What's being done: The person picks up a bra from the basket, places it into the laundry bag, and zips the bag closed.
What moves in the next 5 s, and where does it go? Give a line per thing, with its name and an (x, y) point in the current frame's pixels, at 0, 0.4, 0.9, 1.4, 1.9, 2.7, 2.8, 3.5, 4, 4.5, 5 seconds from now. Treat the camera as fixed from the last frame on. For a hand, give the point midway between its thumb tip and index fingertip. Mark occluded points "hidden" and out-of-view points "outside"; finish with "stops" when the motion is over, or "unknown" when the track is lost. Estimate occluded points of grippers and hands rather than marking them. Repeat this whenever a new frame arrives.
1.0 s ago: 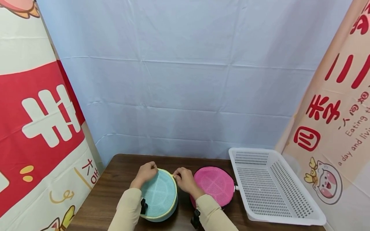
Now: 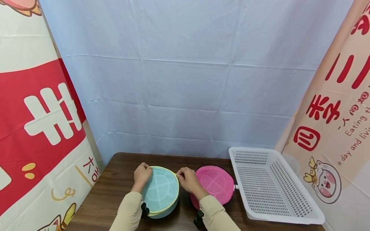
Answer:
left hand: (153, 169) (154, 169) (152, 167) (146, 168) (148, 170) (162, 160) (164, 160) (164, 164) (164, 163) (162, 163) (154, 162)

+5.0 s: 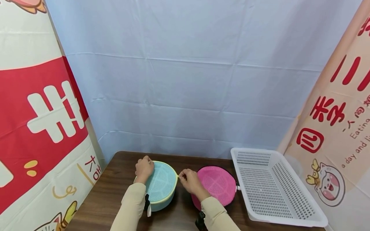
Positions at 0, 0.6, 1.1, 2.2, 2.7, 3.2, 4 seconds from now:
left hand: (156, 162) (152, 164) (152, 165) (172, 161) (175, 164) (173, 164) (157, 163)

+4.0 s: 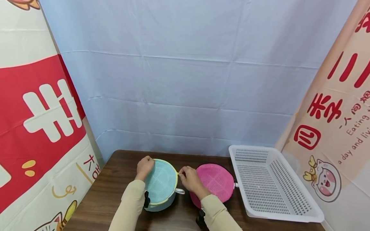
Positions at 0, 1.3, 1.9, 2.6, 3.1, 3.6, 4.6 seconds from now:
left hand: (155, 162) (164, 158) (172, 163) (169, 166) (169, 165) (164, 162) unknown

